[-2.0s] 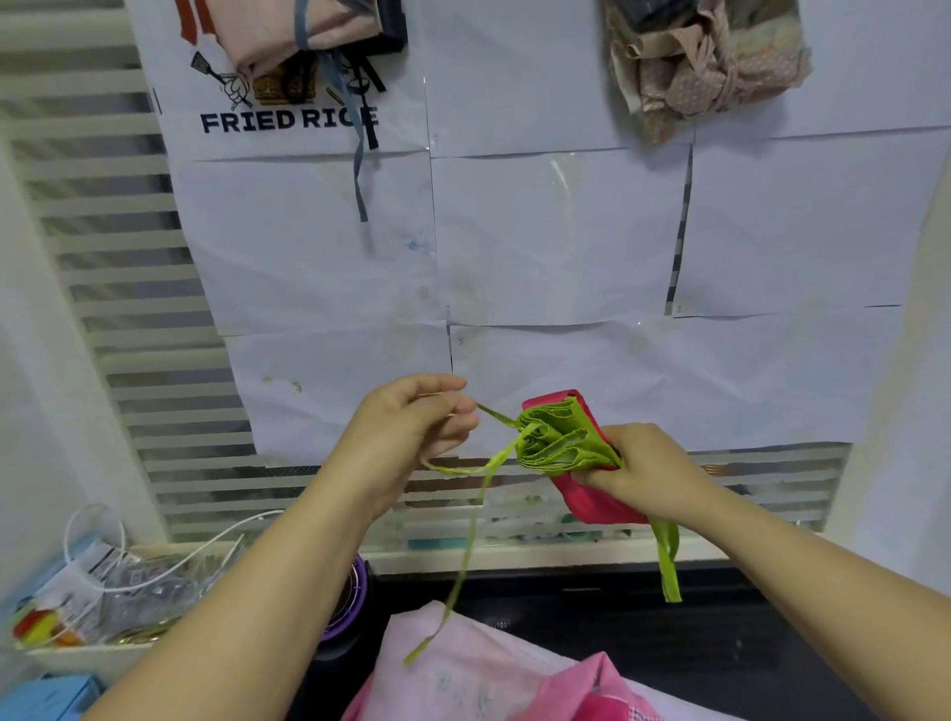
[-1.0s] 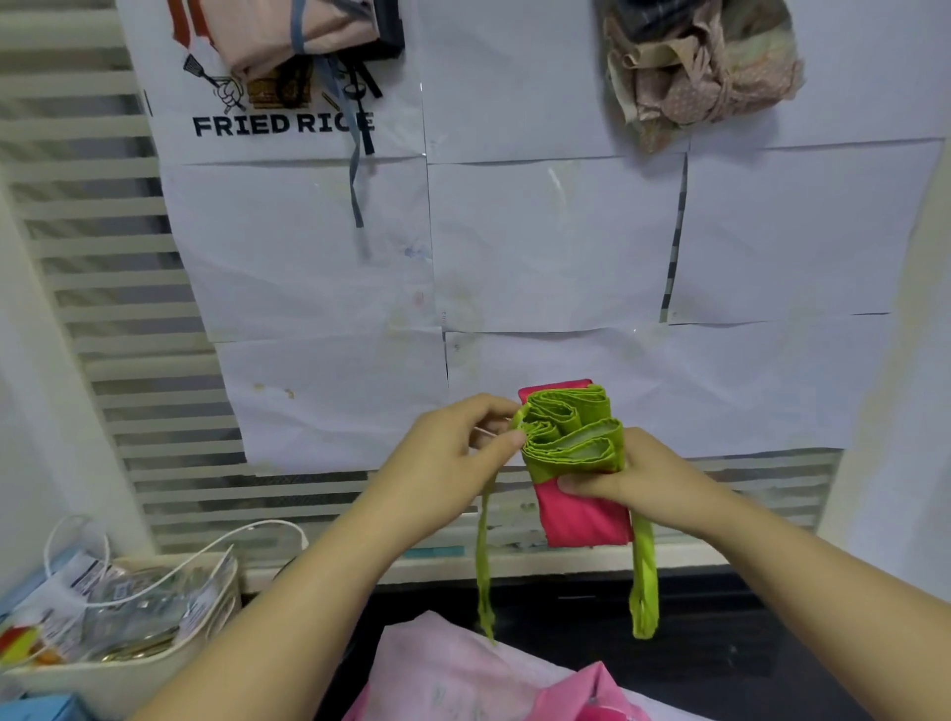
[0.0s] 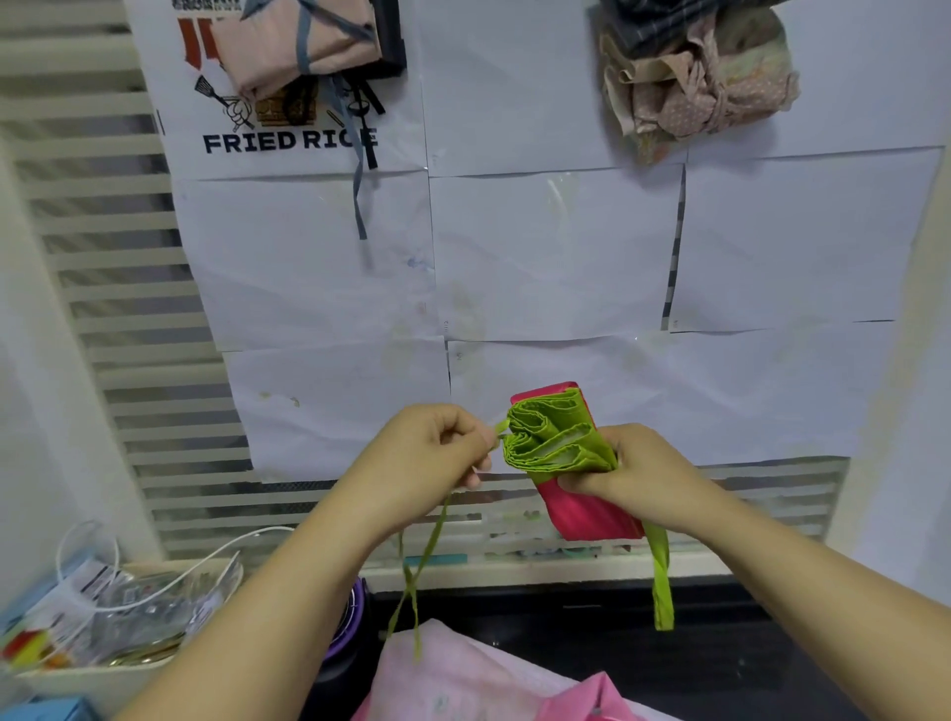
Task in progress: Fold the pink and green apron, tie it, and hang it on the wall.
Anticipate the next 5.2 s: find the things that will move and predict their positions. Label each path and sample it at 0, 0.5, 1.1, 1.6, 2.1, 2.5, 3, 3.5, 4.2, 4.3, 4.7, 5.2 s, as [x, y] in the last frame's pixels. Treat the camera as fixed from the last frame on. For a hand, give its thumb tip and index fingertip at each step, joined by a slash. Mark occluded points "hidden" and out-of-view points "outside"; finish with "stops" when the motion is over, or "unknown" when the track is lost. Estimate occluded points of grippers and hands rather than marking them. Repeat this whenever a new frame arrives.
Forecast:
pink and green apron: [568, 465] [549, 471] [543, 507] [529, 528] [513, 472] [516, 449] [530, 438] [541, 438] [501, 431] [488, 437] [485, 440] [463, 432]
left hand: [490, 428]/[496, 450] [485, 430]/[500, 449] [522, 434]/[554, 430] [548, 457]/[563, 454] [468, 313]/[544, 396] [465, 376]/[463, 368] [480, 365]/[488, 384] [481, 419]/[491, 417] [493, 430]/[504, 436] [479, 432]/[486, 440] [469, 429]/[469, 444] [457, 427]/[471, 426]
right hand: [559, 479]/[566, 481] [536, 480]/[548, 488] [532, 526]/[543, 521] [518, 539]/[518, 521] [497, 499]/[520, 428] [496, 468]/[519, 418] [516, 448]/[506, 422] [529, 442]/[516, 421] [561, 409]/[559, 416] [597, 397]/[600, 394] [526, 486]/[533, 501] [518, 490]/[523, 513]

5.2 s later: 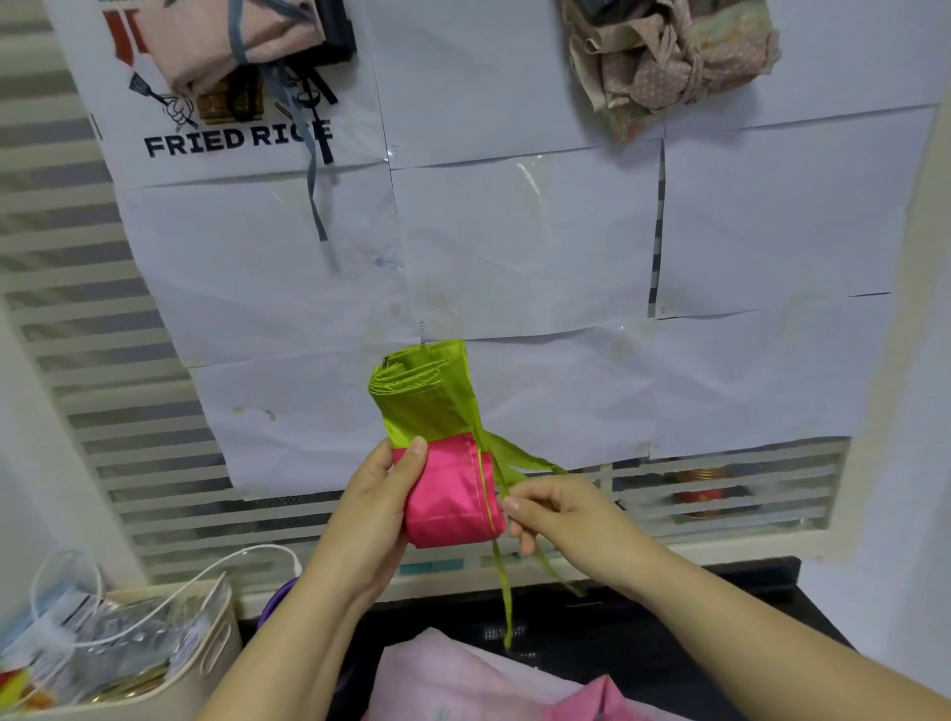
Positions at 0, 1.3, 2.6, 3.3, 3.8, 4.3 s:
pink and green apron: [437, 443] [494, 496] outside outside stops
left hand: [428, 439]/[447, 434] [485, 473]/[496, 459] outside outside outside outside
right hand: [500, 500]/[505, 527] [490, 520]/[512, 540] outside outside [495, 696]/[494, 720] outside

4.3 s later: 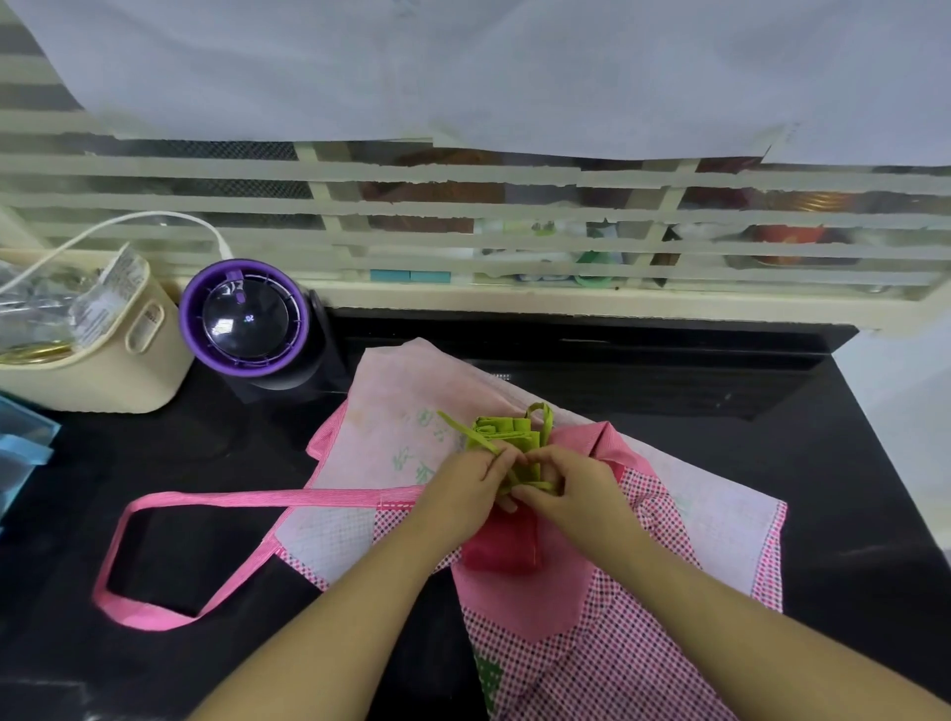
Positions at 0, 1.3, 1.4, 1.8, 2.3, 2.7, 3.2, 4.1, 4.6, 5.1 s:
pink and green apron: [505, 498] [508, 490] [512, 488] [512, 489] [524, 493] [524, 496] [527, 497] [543, 497] [549, 501] [553, 494]
left hand: [513, 446]/[531, 471] [494, 477]/[482, 504] [461, 471]/[442, 505] [442, 447]/[447, 478] [436, 462]/[440, 468] [460, 444]/[480, 451] [467, 415]/[470, 430] [530, 476]/[530, 485] [555, 474]/[566, 483] [570, 494]/[552, 516]
right hand: [514, 486]/[517, 459] [528, 477]/[528, 491] [552, 480]/[554, 496] [563, 482]/[580, 506] [573, 461]/[598, 500] [528, 506]/[514, 478] [517, 489]/[519, 492] [561, 497]/[569, 510] [577, 501]/[578, 509] [544, 413]/[533, 419]

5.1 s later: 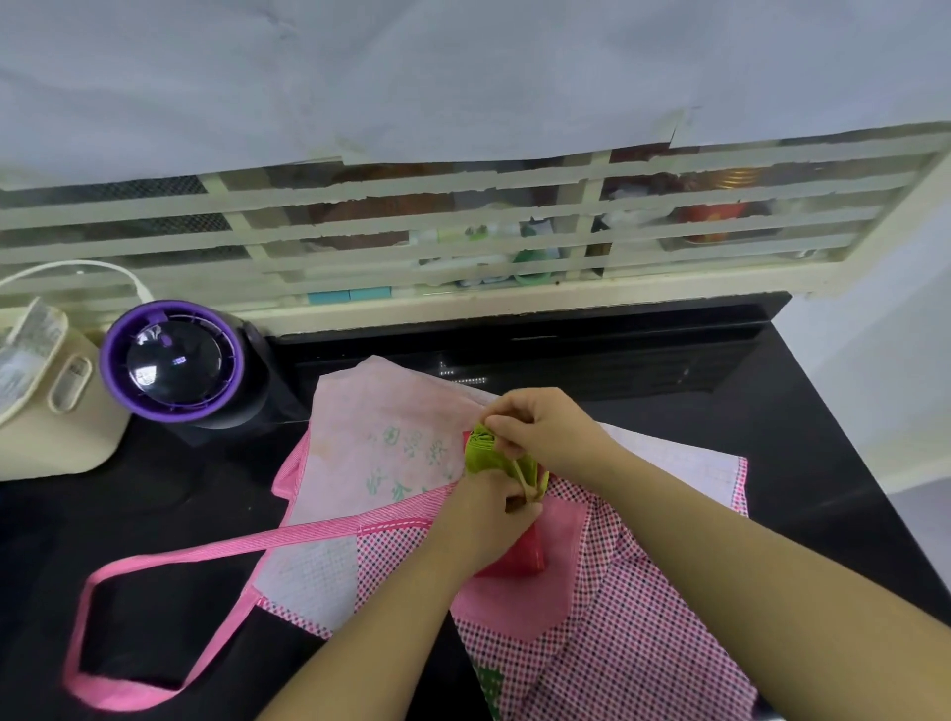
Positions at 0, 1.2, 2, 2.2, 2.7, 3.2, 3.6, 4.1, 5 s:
pink and green apron: [511, 498] [500, 499] [500, 491] [503, 498] [503, 497] [502, 501] [509, 494] [506, 387] hidden
left hand: [530, 495]/[514, 519] [515, 471]/[533, 485] [504, 530]/[517, 459] [495, 503]/[512, 480] [480, 481]/[495, 478] [451, 502]/[463, 499] [514, 494]/[495, 483] [445, 400]/[474, 349] unknown
right hand: [491, 419]/[482, 425] [514, 513]/[500, 502] [515, 485]/[516, 490] [515, 493]/[516, 491] [535, 487]/[536, 489] [549, 485]/[545, 489] [526, 489]/[519, 478] [558, 235]/[503, 305] unknown

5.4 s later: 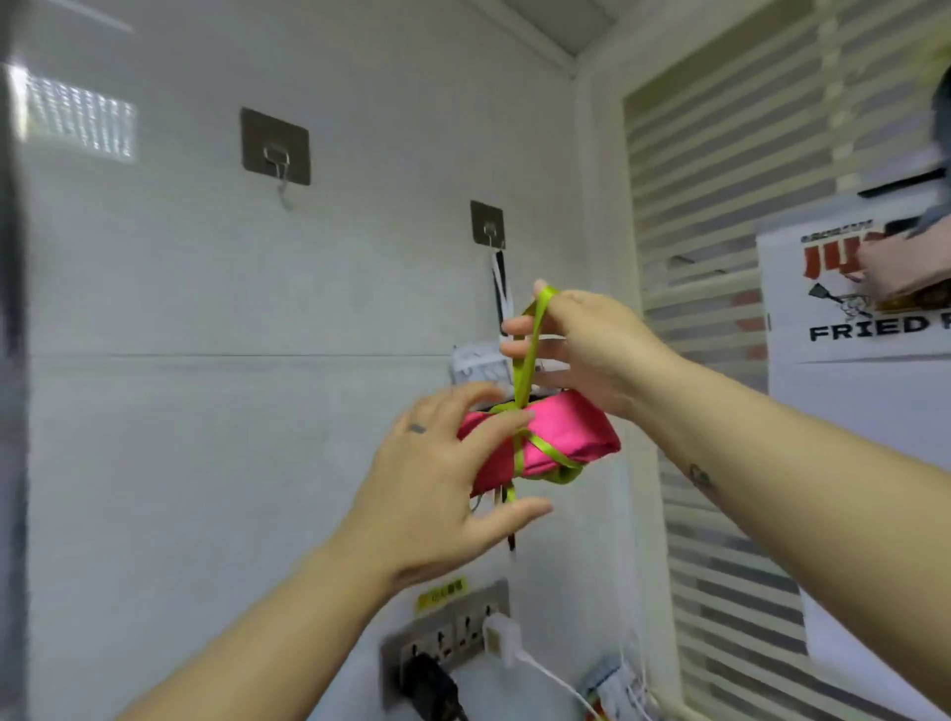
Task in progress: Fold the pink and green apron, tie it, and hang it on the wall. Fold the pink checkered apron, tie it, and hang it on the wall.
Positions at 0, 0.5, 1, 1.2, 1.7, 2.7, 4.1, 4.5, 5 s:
pink and green apron: [532, 443] [369, 321] [316, 300] [293, 317] [290, 332] hidden hidden hidden hidden
left hand: [547, 499]/[529, 411] [333, 318]/[321, 251] [270, 291]/[246, 212] [263, 312]/[228, 232] [244, 339]/[212, 273] outside outside outside unknown
right hand: [533, 281]/[524, 307] [363, 202]/[373, 198] [288, 204]/[268, 182] [292, 257]/[287, 212] [311, 336]/[309, 293] outside unknown

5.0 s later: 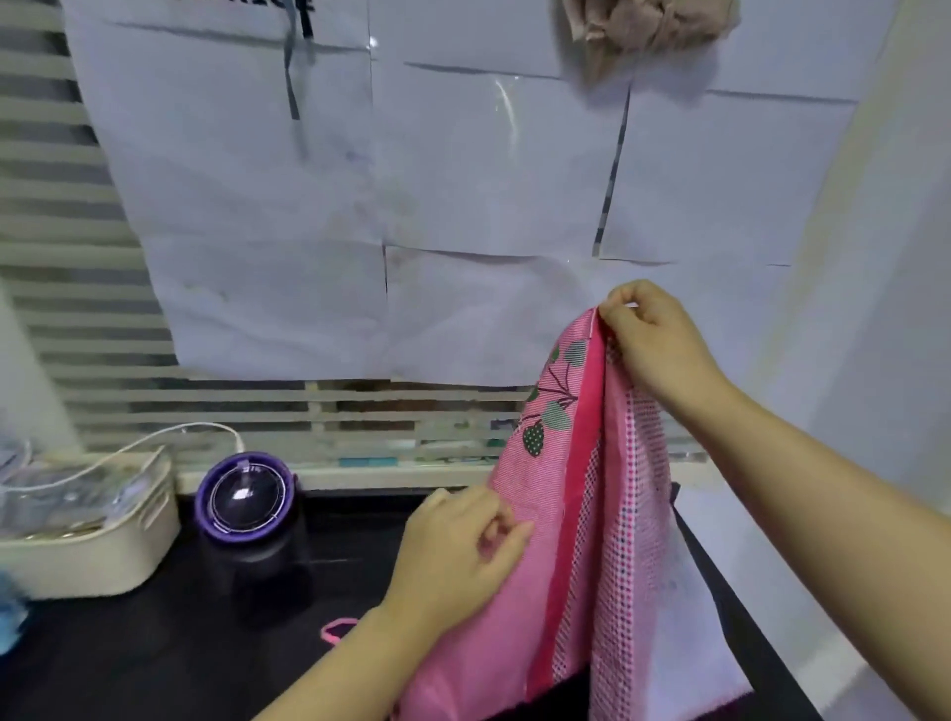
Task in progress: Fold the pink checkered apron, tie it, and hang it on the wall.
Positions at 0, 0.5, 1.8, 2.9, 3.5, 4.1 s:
pink checkered apron: [580, 543] [599, 502] [480, 436] [503, 451] [486, 449] [498, 413]
left hand: [526, 520]/[505, 530] [551, 511]/[514, 451] [358, 248]/[353, 252] [339, 327]/[322, 323] [323, 331]/[308, 333] [314, 297]/[345, 283]
right hand: [603, 296]/[599, 311] [637, 272]/[628, 287] [644, 365]/[675, 362] [640, 359]/[689, 357] [693, 337]/[690, 348] [659, 321]/[631, 324]

